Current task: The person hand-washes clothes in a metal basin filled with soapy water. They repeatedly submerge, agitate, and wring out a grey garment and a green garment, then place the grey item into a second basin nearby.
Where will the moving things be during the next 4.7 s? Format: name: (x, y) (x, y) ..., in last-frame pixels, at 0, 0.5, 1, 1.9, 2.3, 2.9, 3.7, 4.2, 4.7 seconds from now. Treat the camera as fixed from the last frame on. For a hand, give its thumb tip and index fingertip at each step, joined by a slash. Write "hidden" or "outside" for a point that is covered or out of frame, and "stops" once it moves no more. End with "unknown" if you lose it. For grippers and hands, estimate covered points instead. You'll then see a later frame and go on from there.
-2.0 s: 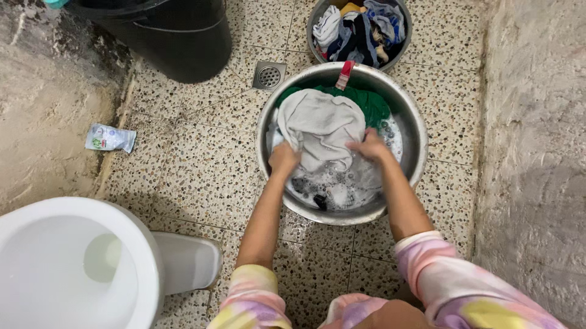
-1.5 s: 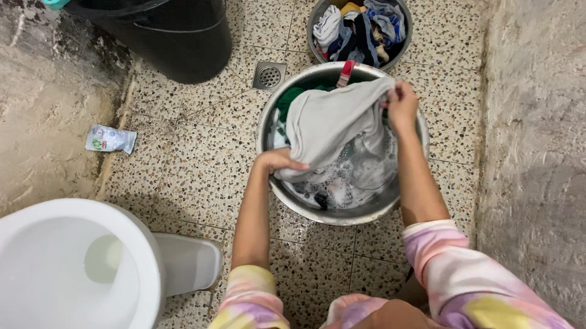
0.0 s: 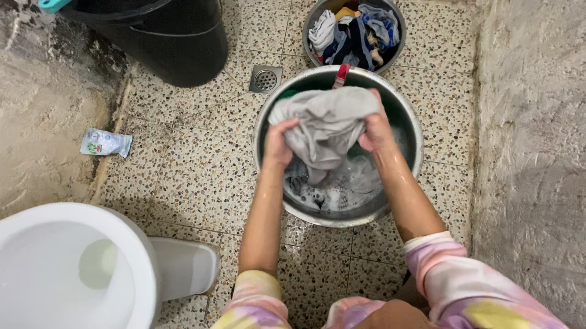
light grey garment: (324, 123) (325, 135) (329, 139) (332, 151) (336, 156) (344, 130) (321, 128) (324, 140) (349, 117)
left hand: (296, 118)/(303, 106) (305, 120)/(326, 116) (333, 127)/(336, 131) (335, 173)/(323, 157) (325, 177)/(319, 170) (343, 119)/(347, 113) (287, 118)/(324, 109) (320, 128)/(324, 130) (312, 108)/(319, 116)
right hand: (353, 113)/(357, 94) (309, 142)/(325, 107) (341, 118)/(339, 121) (334, 159)/(333, 139) (327, 171)/(327, 145) (343, 154)/(351, 120) (321, 144)/(336, 107) (322, 127)/(329, 127) (396, 92)/(407, 89)

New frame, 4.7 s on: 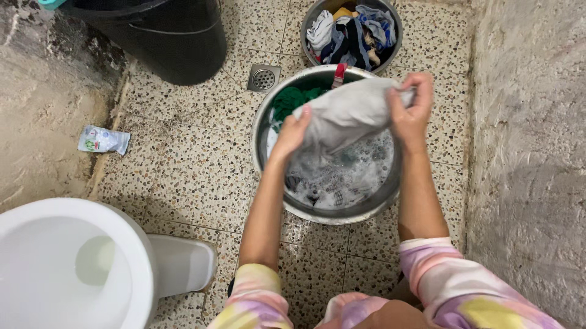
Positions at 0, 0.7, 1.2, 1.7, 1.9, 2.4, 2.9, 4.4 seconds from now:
light grey garment: (346, 117) (330, 153) (352, 152) (353, 154) (352, 153) (352, 153) (303, 132) (331, 144)
left hand: (309, 107)/(316, 115) (316, 146)/(308, 140) (318, 154)/(317, 151) (320, 153)/(320, 142) (319, 150)/(320, 140) (316, 152)/(322, 140) (279, 105)/(291, 102) (325, 115)/(324, 122)
right hand: (393, 92)/(404, 89) (327, 146)/(325, 124) (322, 154)/(323, 131) (329, 153)/(330, 130) (325, 151)/(329, 129) (327, 158)/(328, 135) (321, 150)/(327, 124) (336, 110)/(341, 108)

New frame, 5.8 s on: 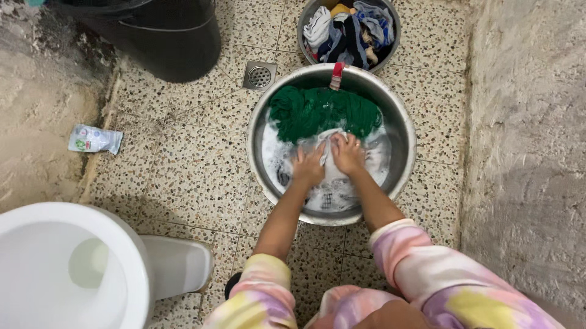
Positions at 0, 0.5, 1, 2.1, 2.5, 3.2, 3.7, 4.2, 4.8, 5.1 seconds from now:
light grey garment: (328, 157) (332, 159) (322, 132) (331, 155) (363, 117) (335, 135) (326, 145) (335, 154) (329, 163) (331, 167)
left hand: (321, 165)/(321, 147) (321, 177)/(317, 173) (278, 95)/(299, 99) (321, 113)/(324, 116) (321, 137)/(318, 135) (303, 113)/(318, 114) (311, 118)/(320, 127) (312, 140)/(319, 126) (318, 181)/(318, 171) (321, 168)/(317, 166)
right hand: (332, 148)/(335, 138) (328, 157)/(332, 139) (341, 136)/(340, 120) (324, 115)/(321, 111) (454, 46)/(437, 46) (333, 125)/(339, 113) (337, 102)/(343, 111) (358, 119)/(363, 117) (329, 158)/(340, 134) (328, 148)/(335, 130)

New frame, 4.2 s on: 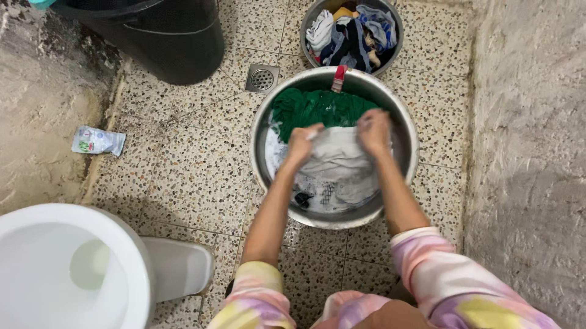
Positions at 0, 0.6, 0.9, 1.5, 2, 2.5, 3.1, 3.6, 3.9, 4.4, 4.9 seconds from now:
light grey garment: (337, 155) (331, 164) (333, 168) (326, 130) (317, 130) (319, 127) (330, 121) (338, 165) (333, 166) (336, 160) (335, 121)
left hand: (315, 141)/(321, 128) (320, 182)/(320, 173) (323, 169)/(319, 167) (289, 114)/(312, 114) (304, 112)/(317, 114) (316, 112)/(319, 119) (288, 97)/(293, 92) (337, 154)/(331, 136) (334, 168)/(333, 147) (332, 168)/(327, 163) (330, 90)/(339, 94)
right hand: (360, 121)/(366, 119) (331, 160)/(342, 136) (330, 150)/(337, 131) (340, 109)/(336, 96) (303, 142)/(320, 119) (324, 116)/(326, 125) (380, 84)/(384, 83) (345, 134)/(352, 123) (333, 150)/(337, 134) (332, 142)/(339, 127) (336, 134)/(339, 122)

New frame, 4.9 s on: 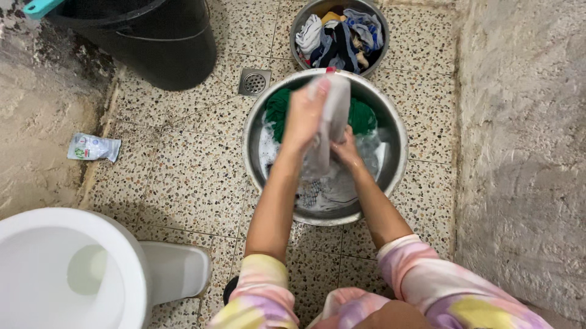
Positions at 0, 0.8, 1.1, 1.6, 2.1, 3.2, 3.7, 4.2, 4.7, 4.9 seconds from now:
light grey garment: (330, 119) (311, 129) (314, 135) (326, 155) (344, 173) (358, 91) (320, 124) (334, 140) (334, 134) (333, 145)
left hand: (322, 87)/(332, 91) (296, 110)/(312, 108) (309, 123)/(312, 125) (320, 128)/(314, 122) (332, 164)/(328, 159) (320, 148)/(319, 150) (284, 111)/(304, 110) (323, 120)/(334, 133) (309, 124)/(309, 122) (323, 154)/(324, 141)
right hand: (332, 132)/(334, 120) (305, 138)/(315, 110) (309, 123)/(318, 127) (338, 121)/(334, 132) (366, 136)/(356, 145) (403, 22)/(394, 18) (346, 108)/(337, 88) (346, 98)/(351, 107) (382, 95)/(384, 103) (352, 125)/(354, 117)

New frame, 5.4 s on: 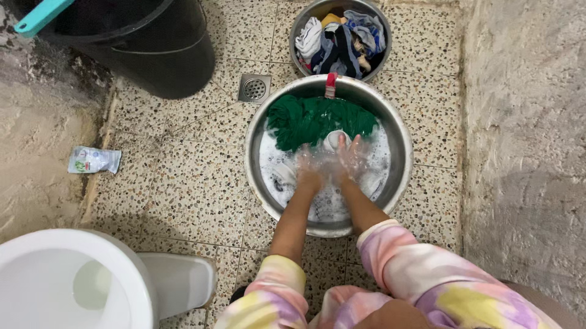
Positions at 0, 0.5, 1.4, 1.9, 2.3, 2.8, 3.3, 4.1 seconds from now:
light grey garment: (331, 160) (344, 135) (300, 150) (301, 145) (312, 154) (307, 134) (305, 146) (306, 147)
left hand: (329, 176)/(326, 160) (341, 122)/(341, 124) (256, 144)/(290, 128) (295, 132)/(301, 131) (304, 128)/(310, 128) (269, 119)/(278, 128) (281, 155)/(282, 151) (297, 155)/(288, 141)
right hand: (333, 157)/(340, 133) (347, 138)/(360, 130) (303, 123)/(306, 111) (296, 133)/(306, 136) (313, 121)/(318, 124) (360, 68)/(369, 55) (346, 154)/(347, 156) (323, 124)/(316, 130)

